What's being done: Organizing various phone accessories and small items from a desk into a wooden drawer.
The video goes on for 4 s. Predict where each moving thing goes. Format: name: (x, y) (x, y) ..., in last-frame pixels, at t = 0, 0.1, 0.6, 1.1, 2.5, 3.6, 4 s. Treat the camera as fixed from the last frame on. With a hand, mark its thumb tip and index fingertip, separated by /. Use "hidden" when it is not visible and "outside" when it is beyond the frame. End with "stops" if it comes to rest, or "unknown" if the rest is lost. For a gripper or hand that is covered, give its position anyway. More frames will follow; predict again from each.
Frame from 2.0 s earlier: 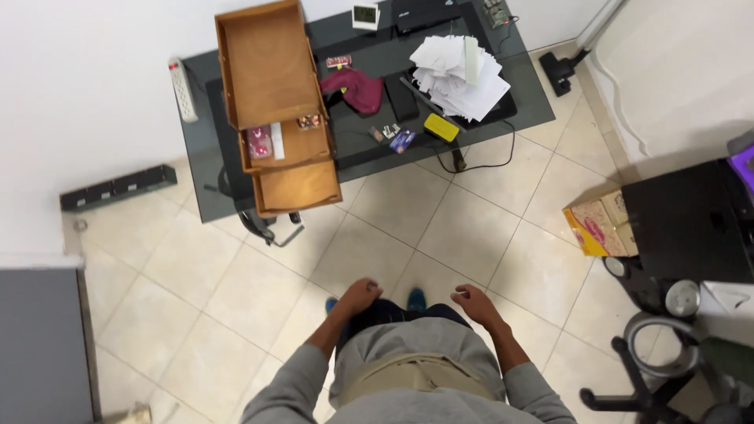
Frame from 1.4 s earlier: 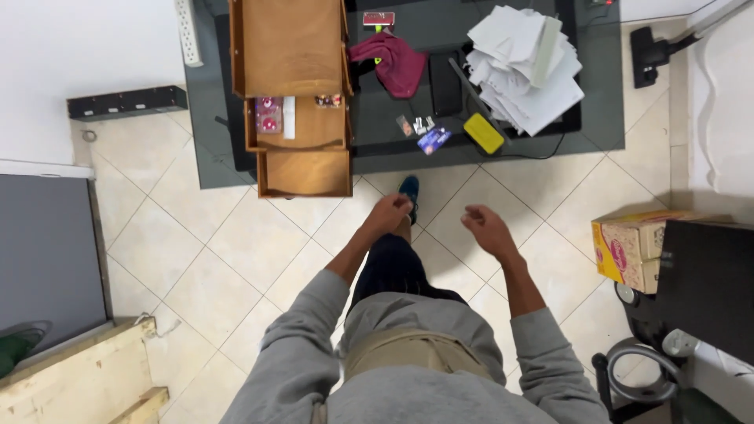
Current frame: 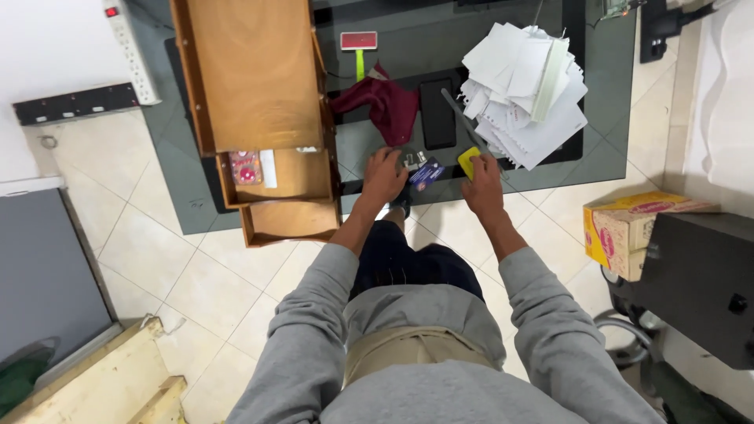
yellow rectangular case: (470, 161) (470, 171) (423, 242) (342, 338) (368, 203) (357, 174) (357, 174)
blue printed packet: (426, 173) (426, 173) (426, 173) (426, 173) (426, 173) (414, 175) (408, 175)
left hand: (405, 167)/(399, 151) (404, 178)/(396, 161) (407, 289)/(396, 257) (324, 357)/(316, 327) (299, 250)/(296, 219) (359, 211)/(364, 197) (349, 212)/(353, 201)
right hand: (467, 181)/(471, 156) (468, 187)/(477, 162) (420, 248)/(428, 223) (350, 369)/(354, 360) (369, 221)/(375, 213) (410, 159)/(415, 158) (414, 163)/(416, 159)

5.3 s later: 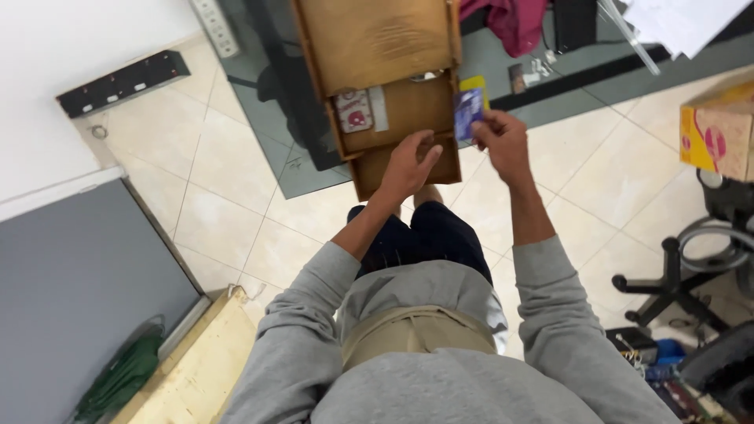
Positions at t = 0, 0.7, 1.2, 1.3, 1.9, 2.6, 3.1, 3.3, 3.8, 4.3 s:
blue printed packet: (468, 114) (428, 106) (438, 100) stops
small silver adapter: hidden hidden hidden hidden hidden hidden (532, 68) (532, 79) (464, 105) (352, 159)
small silver adapter: hidden hidden hidden hidden hidden (551, 66) (547, 70) (556, 75) (498, 72) (364, 138)
left hand: (440, 148)/(433, 133) (420, 115)/(417, 117) (432, 111)/(424, 118) (435, 111)/(427, 114) (500, 122)/(500, 113) (525, 84)/(523, 76) (527, 84)/(525, 80) (537, 82)/(525, 87) (470, 108)/(463, 109) (354, 162)/(353, 163)
right hand: (474, 123)/(474, 116) (448, 158)/(456, 151) (470, 177)/(477, 166) (479, 175)/(486, 165) (550, 117)/(555, 108) (546, 75)/(555, 66) (542, 79)/(549, 69) (553, 80)/(560, 74) (496, 76)/(500, 68) (368, 138)/(367, 135)

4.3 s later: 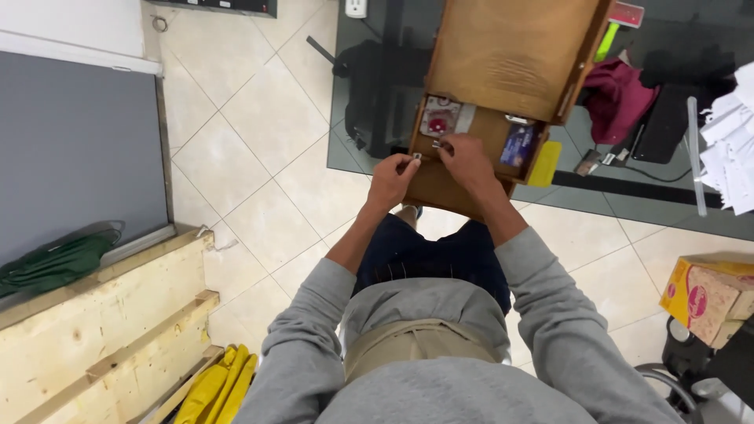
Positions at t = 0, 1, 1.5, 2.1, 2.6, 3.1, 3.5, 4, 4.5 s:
small silver adapter: (417, 157) (418, 159) (429, 142) (424, 139) hidden hidden hidden hidden hidden
small silver adapter: (437, 144) (417, 137) hidden hidden hidden hidden hidden hidden hidden
left hand: (420, 161)/(414, 161) (420, 162)/(421, 162) (416, 163)/(415, 131) (411, 163)/(415, 130) (403, 192)/(399, 159) (430, 233)/(428, 213) (533, 228)/(533, 210) (599, 175)/(597, 159) (606, 153)/(610, 150)
right hand: (440, 146)/(439, 143) (419, 158)/(418, 148) (428, 144)/(432, 141) (425, 138)/(432, 136) (461, 196)/(467, 189) (491, 273)/(498, 264) (545, 246)/(551, 241) (624, 172)/(631, 151) (614, 166)/(625, 154)

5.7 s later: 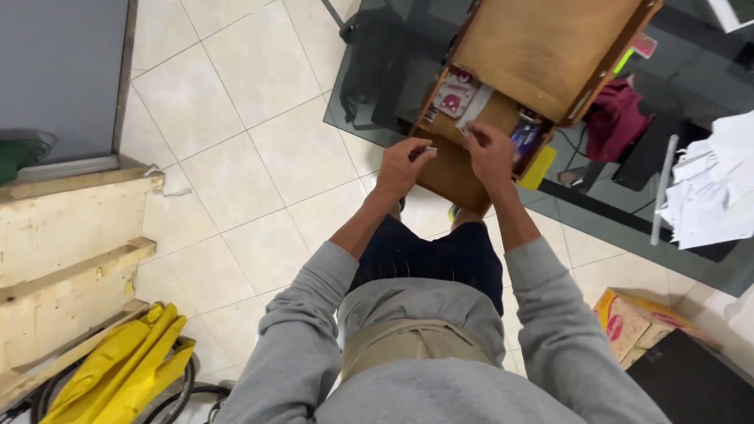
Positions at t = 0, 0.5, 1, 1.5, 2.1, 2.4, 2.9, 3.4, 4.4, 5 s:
small silver adapter: (431, 151) (405, 152) (409, 159) (405, 163) (405, 166) (401, 170) (404, 172) (417, 158) (439, 121) (442, 118)
small silver adapter: (464, 131) (443, 113) (443, 112) (444, 113) (442, 110) (442, 115) (441, 111) (440, 113) hidden hidden
left hand: (435, 151)/(432, 141) (408, 155)/(406, 145) (411, 162)/(410, 151) (407, 164)/(408, 154) (407, 169)/(407, 159) (403, 172)/(403, 162) (406, 174)/(407, 163) (416, 159)/(420, 149) (422, 142)/(424, 116) (418, 144)/(425, 119)
right hand: (465, 132)/(468, 121) (445, 117)/(444, 113) (448, 119)/(445, 114) (444, 124)/(450, 112) (442, 117)/(445, 115) (447, 117)/(447, 118) (442, 117)/(448, 114) (437, 138)/(439, 131) (439, 122)/(450, 119) (442, 117)/(449, 119)

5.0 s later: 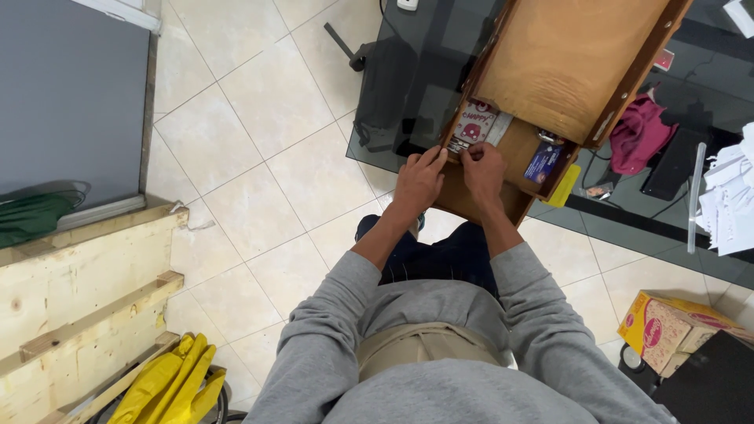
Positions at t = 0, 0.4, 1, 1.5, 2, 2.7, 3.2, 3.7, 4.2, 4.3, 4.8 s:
maroon cloth: (639, 133) (639, 133) (639, 133) (639, 133) (639, 133) (644, 147) (643, 162) (639, 118) stops
small silver adapter: hidden hidden (612, 200) (612, 200) (615, 197) (679, 198) (684, 192) (690, 185) (669, 204) (640, 212) (489, 267)
left hand: (442, 176)/(447, 152) (442, 185)/(444, 152) (449, 239)/(447, 225) (578, 240)/(574, 227) (593, 220)/(585, 210) (648, 171)/(653, 162) (658, 164)/(663, 155) (650, 199)/(655, 172) (658, 214)/(666, 200) (634, 221)/(641, 207) (485, 265)/(490, 258)
right hand: (463, 149)/(469, 149) (489, 159)/(496, 156) (524, 275)/(525, 272) (593, 236)/(598, 232) (604, 200)/(612, 193) (663, 197)/(669, 194) (683, 182)/(672, 173) (682, 189)/(681, 174) (667, 198)/(664, 186) (639, 204)/(636, 196) (492, 261)/(493, 249)

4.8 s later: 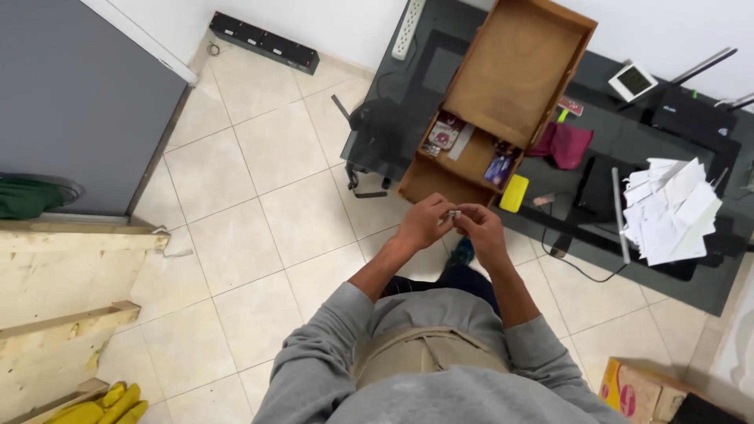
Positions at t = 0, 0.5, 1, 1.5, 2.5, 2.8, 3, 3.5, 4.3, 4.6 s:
small silver adapter: (454, 214) (444, 196) (446, 144) (446, 141) hidden hidden hidden hidden hidden hidden
left hand: (450, 216)/(455, 210) (432, 206)/(439, 190) (422, 171)/(423, 157) (426, 159)/(426, 146) (381, 230)/(382, 218) (374, 279)/(374, 268) (377, 292)/(378, 280) (431, 312)/(429, 299) (561, 240)/(551, 230) (583, 160)/(572, 147)
right hand: (457, 215)/(457, 208) (443, 196)/(446, 191) (448, 147)/(451, 149) (449, 144)/(452, 146) (448, 213)/(450, 206) (451, 294)/(456, 289) (448, 328)/(453, 324) (497, 367)/(498, 362) (609, 270)/(608, 263) (618, 211)/(615, 210)

